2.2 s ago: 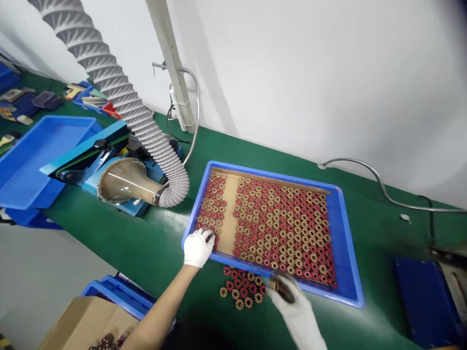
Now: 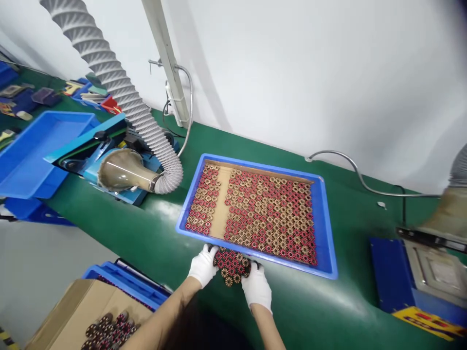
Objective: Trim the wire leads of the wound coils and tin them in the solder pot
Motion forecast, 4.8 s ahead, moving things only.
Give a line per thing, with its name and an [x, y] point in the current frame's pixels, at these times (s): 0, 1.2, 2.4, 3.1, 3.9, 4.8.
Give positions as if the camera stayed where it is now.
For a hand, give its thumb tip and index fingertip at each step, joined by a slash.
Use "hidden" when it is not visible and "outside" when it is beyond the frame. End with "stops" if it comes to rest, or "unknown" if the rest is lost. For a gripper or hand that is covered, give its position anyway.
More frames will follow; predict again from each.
red and copper wound coil: [249, 266] [219, 171] [220, 172] hidden hidden hidden
red and copper wound coil: [217, 258] hidden [208, 254] [206, 251] [206, 247] [223, 178]
left hand: [216, 268]/[218, 248] [207, 262]/[212, 253] [206, 257]/[208, 250] [206, 262]/[205, 242] [179, 249]/[176, 243] [175, 240]/[172, 235]
right hand: [246, 277]/[250, 262] [217, 175]/[219, 168] [217, 173]/[221, 170] unknown

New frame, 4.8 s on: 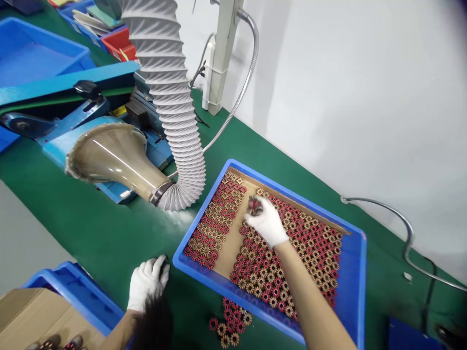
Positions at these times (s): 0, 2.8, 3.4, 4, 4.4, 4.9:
red and copper wound coil: hidden [228, 274] [225, 275] [227, 269] [228, 264] hidden
right hand: [248, 214]/[247, 199] [227, 277]/[223, 265] [226, 274]/[223, 264] [228, 270]/[226, 259] [229, 275]/[223, 262] [277, 335]/[271, 317]

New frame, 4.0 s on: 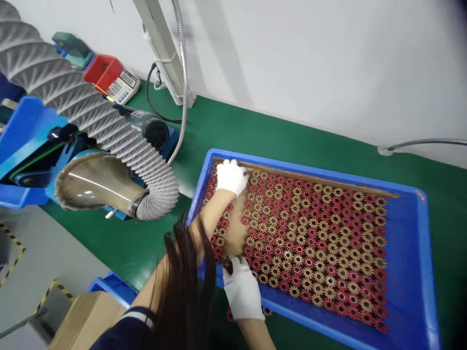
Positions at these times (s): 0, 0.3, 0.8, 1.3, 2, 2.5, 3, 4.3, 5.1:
red and copper wound coil: hidden hidden [229, 328] [219, 305] [222, 261] hidden hidden hidden hidden
red and copper wound coil: hidden hidden hidden [265, 321] [268, 338] [224, 240] [228, 237] hidden hidden
red and copper wound coil: hidden hidden hidden hidden hidden hidden hidden [263, 310] [252, 307]
left hand: [248, 172]/[244, 173] [235, 220]/[237, 214] [226, 342]/[224, 310] [224, 315]/[223, 296] [217, 263]/[229, 257] [187, 301]/[188, 293] [188, 298]/[188, 290] unknown
right hand: [228, 266]/[227, 254] [228, 271]/[225, 257] [287, 333]/[283, 312] [261, 331]/[266, 303] [263, 344]/[265, 324] [223, 245]/[221, 234] [227, 249]/[227, 223] [263, 316]/[268, 298] [246, 309]/[259, 294]

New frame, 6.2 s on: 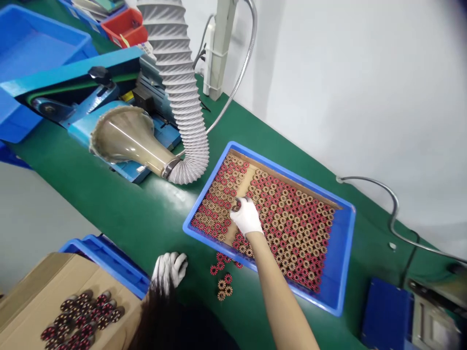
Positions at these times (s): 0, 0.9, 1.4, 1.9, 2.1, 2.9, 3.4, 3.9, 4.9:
right hand: [234, 210]/[236, 199] [232, 207]/[235, 204] [231, 209]/[231, 206] [237, 211]/[232, 208] [235, 211]/[231, 205] [240, 210]/[245, 194] [240, 210]/[242, 196] [254, 259]/[256, 254] [223, 265]/[226, 253]

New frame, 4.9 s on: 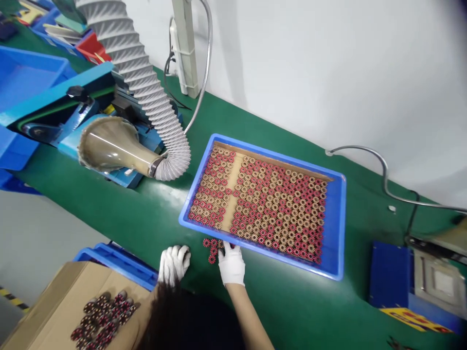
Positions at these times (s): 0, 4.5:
right hand: [223, 251]/[225, 240] [232, 199]/[229, 195]

